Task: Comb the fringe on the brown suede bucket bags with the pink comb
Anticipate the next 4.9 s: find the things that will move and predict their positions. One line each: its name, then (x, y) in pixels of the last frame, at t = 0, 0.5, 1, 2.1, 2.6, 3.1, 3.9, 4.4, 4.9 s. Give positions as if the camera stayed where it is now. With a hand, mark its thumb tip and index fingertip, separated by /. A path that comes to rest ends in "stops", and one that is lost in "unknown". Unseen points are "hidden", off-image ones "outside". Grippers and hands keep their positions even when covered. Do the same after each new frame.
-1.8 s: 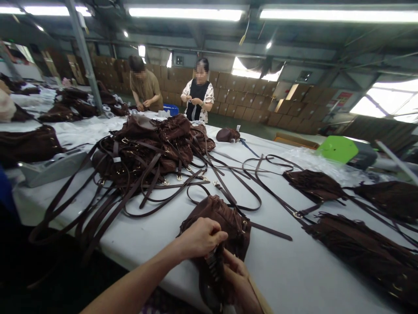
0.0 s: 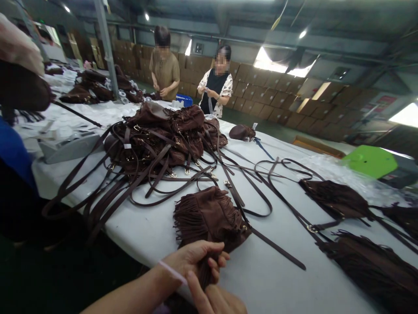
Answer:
pink comb: hidden (230, 247) hidden (215, 247) (252, 269) (204, 211) (191, 256) (253, 284) hidden
brown suede fringed bucket bag: (210, 229) (206, 229) (199, 232) (209, 228) (208, 230) (206, 229) (210, 221) (207, 232) (215, 238)
left hand: (225, 241)/(227, 257) (211, 246)/(203, 270) (224, 239)/(209, 250) (227, 221)/(222, 233) (222, 213)/(219, 226) (240, 221)/(225, 233) (213, 220)/(210, 229) (206, 189)/(200, 180) (213, 205)/(212, 207)

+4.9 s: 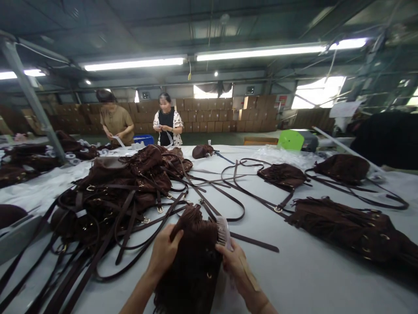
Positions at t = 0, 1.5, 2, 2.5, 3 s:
pink comb: hidden (219, 264) (207, 233) (182, 236) (152, 241)
brown suede fringed bucket bag: (191, 264) (193, 307) (184, 288) (161, 273) (129, 274)
left hand: (180, 232)/(181, 234) (182, 280)/(195, 269) (175, 239)/(180, 237) (174, 222)/(179, 219) (170, 220)/(174, 217)

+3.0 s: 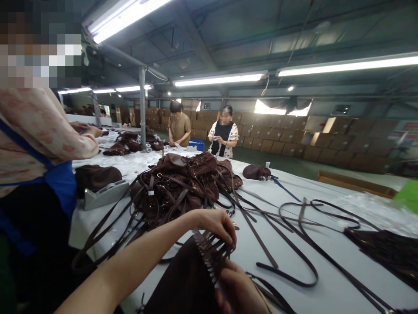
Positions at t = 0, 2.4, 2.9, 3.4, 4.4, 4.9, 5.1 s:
pink comb: (208, 258) (214, 288) (260, 303) (245, 290) (213, 263) (237, 282) outside
brown suede fringed bucket bag: (186, 281) (195, 290) (197, 301) (200, 299) hidden hidden hidden
left hand: (233, 247)/(235, 245) (216, 251)/(219, 248) (213, 232)/(215, 234) (247, 246)/(242, 255) unknown
right hand: (214, 273)/(205, 261) (219, 292)/(211, 282) outside/(271, 302) (202, 254)/(205, 252) (215, 279)/(211, 255) (244, 299)/(238, 281) outside/(238, 293)

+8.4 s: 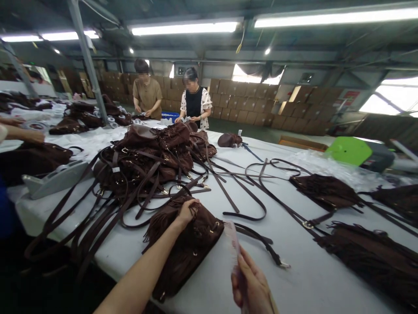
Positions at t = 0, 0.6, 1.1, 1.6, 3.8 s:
pink comb: (234, 249) (226, 253) (232, 247) (234, 230) hidden
brown suede fringed bucket bag: (186, 243) (175, 241) (179, 243) (181, 246) (169, 210)
left hand: (199, 195)/(198, 199) (188, 241)/(182, 239) (188, 214)/(189, 216) (209, 188)/(202, 196) (206, 201)/(205, 194)
right hand: (237, 250)/(232, 242) (226, 252)/(225, 247) (232, 246)/(231, 240) (232, 228)/(232, 221) unknown

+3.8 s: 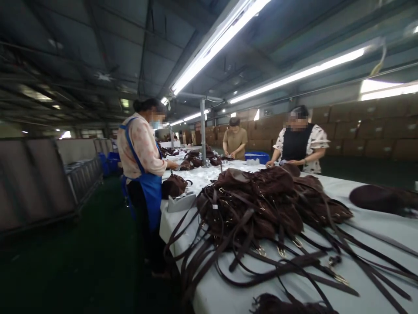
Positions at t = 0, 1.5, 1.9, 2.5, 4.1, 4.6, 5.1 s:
brown suede fringed bucket bag: (287, 306) hidden hidden outside outside outside hidden

